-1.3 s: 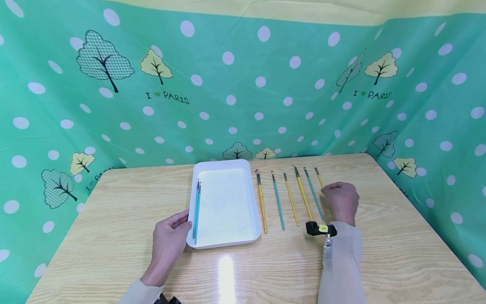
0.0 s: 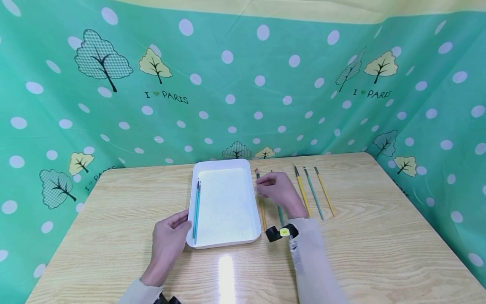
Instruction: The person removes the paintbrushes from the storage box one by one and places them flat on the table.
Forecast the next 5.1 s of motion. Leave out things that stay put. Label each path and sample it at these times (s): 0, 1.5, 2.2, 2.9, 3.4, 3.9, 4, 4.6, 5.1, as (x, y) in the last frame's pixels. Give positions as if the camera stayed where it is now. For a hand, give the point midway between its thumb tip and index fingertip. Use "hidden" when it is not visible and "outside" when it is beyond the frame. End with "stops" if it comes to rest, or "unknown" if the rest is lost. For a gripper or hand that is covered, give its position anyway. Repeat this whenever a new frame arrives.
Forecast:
teal paintbrush: (197, 213) (197, 213) (197, 213) (196, 211) (195, 208) (199, 205) (204, 202) (219, 197) (234, 190)
right hand: (254, 186) (207, 208) (194, 218) (189, 225) (189, 225) (196, 218) (199, 216) (217, 209) (232, 201)

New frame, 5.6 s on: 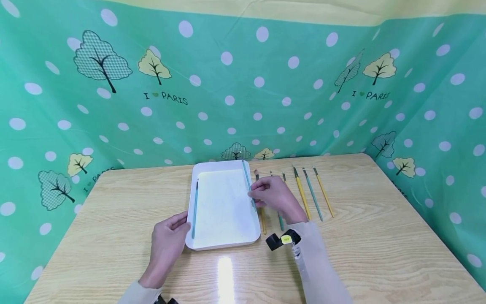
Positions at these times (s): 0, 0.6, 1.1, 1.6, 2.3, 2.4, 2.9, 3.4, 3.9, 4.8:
teal paintbrush: (248, 183) (267, 173) (280, 172) (295, 172) (314, 175) (316, 176) (327, 179) (333, 183) (332, 187) (331, 189)
right hand: (247, 193) (267, 184) (281, 183) (297, 183) (316, 185) (318, 186) (330, 191) (338, 196) (338, 200) (338, 202)

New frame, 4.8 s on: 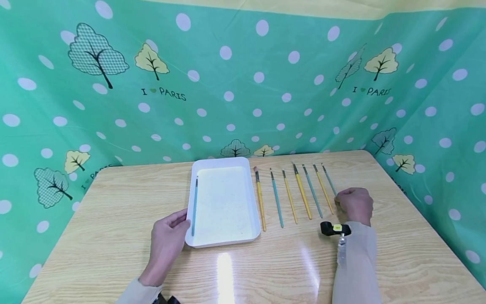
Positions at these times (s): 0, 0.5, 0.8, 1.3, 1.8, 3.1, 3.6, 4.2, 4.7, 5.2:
right hand: (338, 200) (333, 195) (320, 186) (294, 174) (264, 179) (208, 205) (197, 212) (193, 217) (189, 222) (187, 223)

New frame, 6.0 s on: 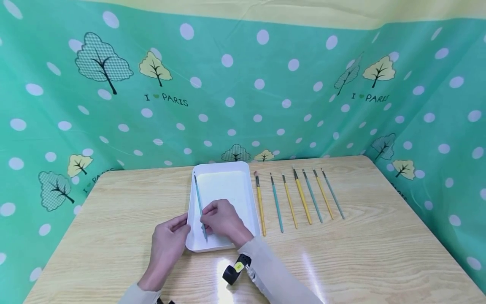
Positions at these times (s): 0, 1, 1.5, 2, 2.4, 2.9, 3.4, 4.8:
teal paintbrush: (200, 207) (222, 203) (237, 196) (253, 189) (265, 183) (281, 179) (301, 176) (340, 184)
right hand: (197, 221) (220, 213) (235, 203) (253, 196) (265, 193) (282, 189) (301, 186) (342, 191)

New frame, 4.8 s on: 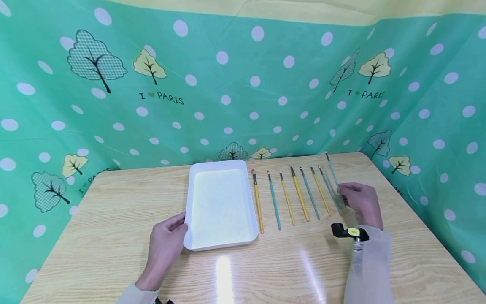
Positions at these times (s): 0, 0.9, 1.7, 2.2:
right hand: (338, 188) (349, 198) (347, 200) unknown

